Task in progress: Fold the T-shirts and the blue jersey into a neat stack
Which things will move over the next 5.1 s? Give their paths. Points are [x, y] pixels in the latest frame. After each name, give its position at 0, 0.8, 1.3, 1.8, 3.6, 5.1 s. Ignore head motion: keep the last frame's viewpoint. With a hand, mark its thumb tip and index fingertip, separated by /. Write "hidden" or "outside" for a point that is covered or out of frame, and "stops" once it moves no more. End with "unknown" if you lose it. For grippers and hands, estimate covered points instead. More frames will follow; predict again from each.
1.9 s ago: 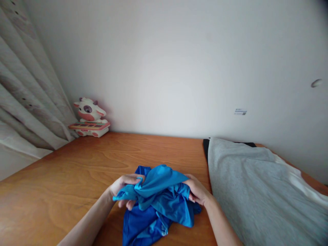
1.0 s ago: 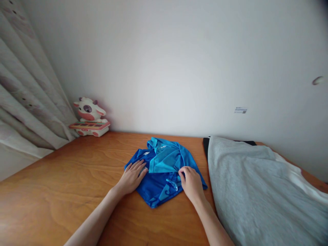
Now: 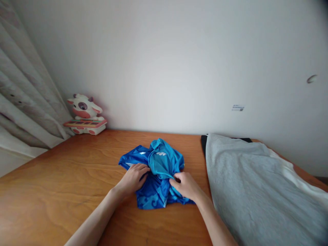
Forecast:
blue marathon jersey: [158, 175] [155, 179] [154, 185] [160, 196] [159, 196] [161, 183]
left hand: [148, 177]/[153, 175] [138, 172]/[147, 168] [144, 177]/[153, 174] [144, 183]/[156, 183] [123, 189]/[123, 189] [144, 171]/[143, 166]
right hand: [172, 177]/[175, 185] [153, 202]/[152, 203] [165, 181]/[166, 175] [169, 172]/[172, 164] [191, 181]/[192, 181] [187, 166]/[188, 160]

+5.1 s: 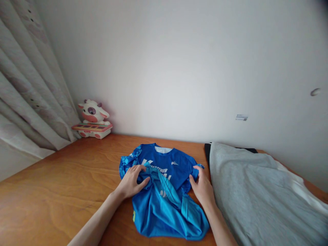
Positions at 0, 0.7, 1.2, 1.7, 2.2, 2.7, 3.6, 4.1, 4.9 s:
blue marathon jersey: [165, 191] [167, 190] [165, 190] [169, 192] [169, 190] [170, 190] [170, 185] [171, 173] [171, 168]
left hand: [148, 178]/[147, 172] [147, 173]/[146, 170] [137, 171]/[138, 166] [144, 182]/[142, 166] [141, 175]/[140, 165] [150, 187]/[154, 171] [156, 171]/[154, 160] [159, 164]/[156, 156] [156, 158]/[155, 156]
right hand: [192, 175]/[193, 168] [210, 171]/[207, 165] [206, 175]/[205, 172] [223, 170]/[222, 171] [220, 169]/[225, 166] [192, 181]/[191, 177] [180, 168]/[186, 162] [183, 160]/[186, 155] [178, 171]/[183, 162]

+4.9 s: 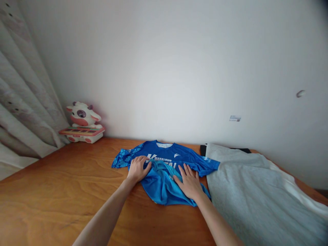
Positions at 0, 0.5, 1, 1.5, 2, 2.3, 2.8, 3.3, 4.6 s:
blue marathon jersey: [167, 172] [166, 172] [166, 175] [164, 177] [164, 178] [165, 188] [165, 193] [160, 201] [161, 203]
left hand: [151, 163]/[150, 161] [143, 177]/[148, 167] [129, 167]/[130, 169] [145, 191]/[139, 183] [139, 173]/[135, 177] [139, 177]/[138, 198] [144, 187]/[143, 189] [140, 175]/[141, 183] [146, 199]/[144, 172]
right hand: [174, 176]/[180, 166] [177, 178]/[179, 176] [194, 171]/[192, 170] [182, 197]/[189, 193] [190, 181]/[186, 181] [197, 194]/[187, 204] [190, 178]/[190, 178] [192, 185]/[194, 188] [189, 190]/[191, 180]

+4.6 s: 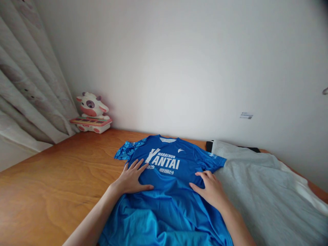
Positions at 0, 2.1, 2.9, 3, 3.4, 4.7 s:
blue marathon jersey: [165, 193] [162, 199] [164, 189] [164, 188] [164, 187] [163, 190]
left hand: [151, 187]/[149, 163] [91, 233]/[87, 229] [125, 151]/[123, 148] [129, 150]/[126, 146] [130, 151]/[127, 146] [140, 169]/[142, 156]

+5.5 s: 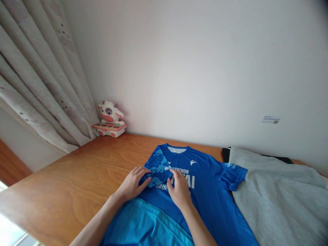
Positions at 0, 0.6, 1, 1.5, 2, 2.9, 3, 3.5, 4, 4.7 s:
left hand: [150, 178]/[152, 173] [166, 160]/[163, 153] [163, 159]/[160, 152] [168, 155]/[163, 150] [167, 156]/[167, 153] [161, 174]/[160, 164] [163, 175]/[161, 164] [167, 177]/[170, 169] [147, 163]/[152, 160] [138, 171]/[143, 166]
right hand: [171, 177]/[169, 169] [172, 179]/[170, 170] [172, 181]/[170, 170] [164, 183]/[173, 169] [166, 182]/[171, 171] [169, 182]/[172, 171] stops

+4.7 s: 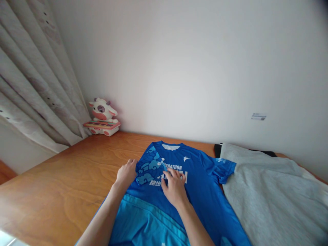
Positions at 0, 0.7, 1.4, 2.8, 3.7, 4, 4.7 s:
left hand: [131, 169]/[137, 164] [143, 167]/[150, 163] [166, 172]/[165, 162] [168, 175]/[166, 164] stops
right hand: [164, 178]/[162, 172] [165, 176]/[168, 169] [173, 171]/[173, 164] [201, 173]/[200, 160] [214, 181]/[207, 172] [208, 184]/[201, 176] [208, 175]/[202, 171]

